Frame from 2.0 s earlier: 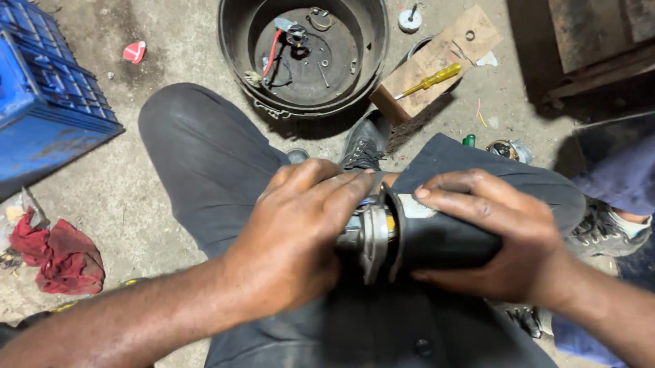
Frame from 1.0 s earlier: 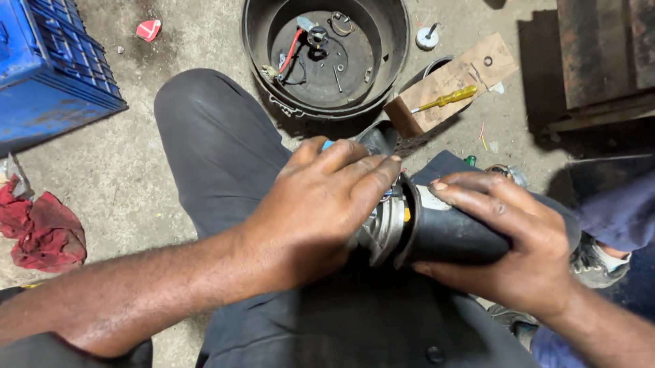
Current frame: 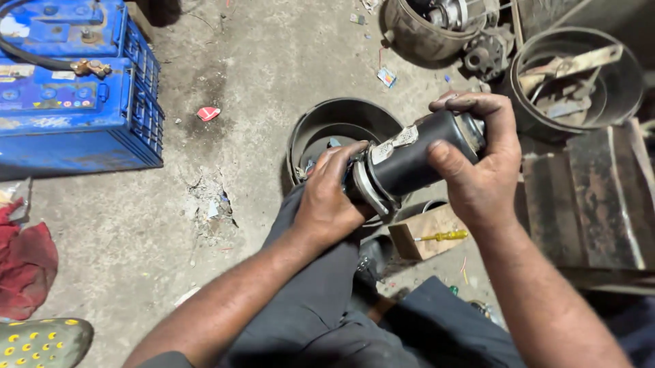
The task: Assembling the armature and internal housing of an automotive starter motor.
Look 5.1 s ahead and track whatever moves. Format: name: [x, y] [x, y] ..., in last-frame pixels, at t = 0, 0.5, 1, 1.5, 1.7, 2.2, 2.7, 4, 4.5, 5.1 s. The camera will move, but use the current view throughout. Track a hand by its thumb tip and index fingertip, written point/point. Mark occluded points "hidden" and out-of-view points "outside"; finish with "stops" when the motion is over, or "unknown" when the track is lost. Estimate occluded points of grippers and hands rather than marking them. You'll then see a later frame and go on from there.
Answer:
black cylindrical motor housing: [420, 153] [375, 144] [379, 127] [385, 129] [390, 135] [389, 134] [513, 83] [464, 103] [445, 90] [413, 102]
armature with silver gear housing: [366, 188] [351, 195] [371, 194] [364, 191] [364, 191] [362, 191] [368, 175] stops
left hand: [381, 200]/[362, 143] [384, 217]/[339, 149] [402, 220]/[351, 129] [390, 218]/[359, 138] [385, 213]/[360, 141] [378, 217]/[354, 119] [371, 219]/[349, 124] [370, 212]/[339, 122] stops
right hand: [424, 156]/[455, 110] [399, 122]/[415, 85] [387, 92]/[398, 61] [393, 100]/[401, 56] [393, 102]/[402, 63] [405, 96]/[415, 60] [590, 11]/[512, 25] [476, 75]/[432, 76] [483, 57]/[443, 55] [440, 74]/[431, 59]

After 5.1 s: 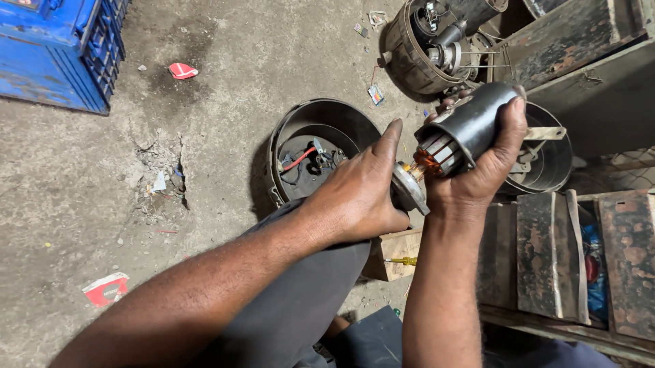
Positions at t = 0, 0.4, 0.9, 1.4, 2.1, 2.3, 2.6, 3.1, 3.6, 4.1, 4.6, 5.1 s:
black cylindrical motor housing: [473, 123] [480, 126] [485, 124] [484, 124] [475, 124] [463, 129] [461, 131] [459, 134] [459, 142] [460, 145] [461, 147] [454, 142]
armature with silver gear housing: [409, 186] [403, 197] [402, 198] [403, 197] [398, 198] [399, 194] [399, 196] [402, 197] [406, 182] [396, 184] stops
left hand: [401, 220]/[389, 117] [438, 179]/[416, 139] [449, 178]/[415, 167] [440, 177]/[412, 163] [420, 169]/[416, 170] [421, 165]/[418, 166] [419, 166]/[411, 168] [426, 177]/[421, 167] [430, 225]/[397, 117] [412, 207]/[406, 119] [408, 209]/[404, 121] [410, 209]/[405, 126]
right hand: [524, 104]/[499, 87] [529, 106]/[510, 85] [536, 106]/[542, 83] [530, 109]/[547, 81] [509, 109]/[526, 84] [498, 115]/[521, 87] [497, 115]/[521, 88] [495, 114]/[519, 92] [501, 124]/[519, 102] [494, 127]/[518, 97] [483, 127]/[514, 95] [473, 123]/[500, 87]

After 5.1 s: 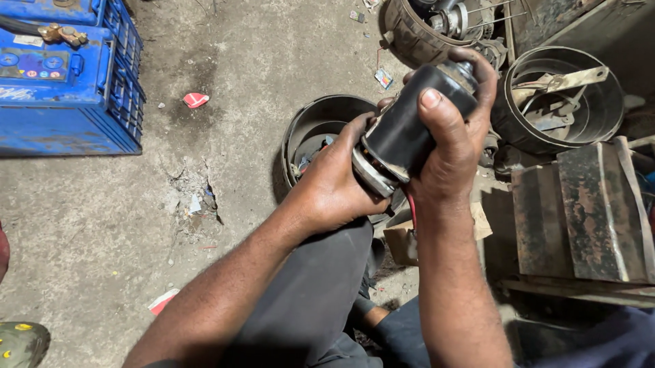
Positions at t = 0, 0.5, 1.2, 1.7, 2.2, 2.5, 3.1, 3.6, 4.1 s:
black cylindrical motor housing: [418, 121] [410, 115] [404, 113] [405, 114] [423, 109] [414, 115] [416, 111] [418, 112] [427, 109]
left hand: [393, 198]/[375, 112] [391, 197]/[363, 108] [391, 195]/[360, 102] stops
right hand: [426, 98]/[459, 49] [431, 67]/[435, 43] [432, 70]/[434, 49] [428, 62]/[428, 50] [450, 56]/[448, 35] [445, 60]/[441, 40] [445, 65]/[448, 38] [453, 61]/[454, 37] [461, 72]/[464, 47]

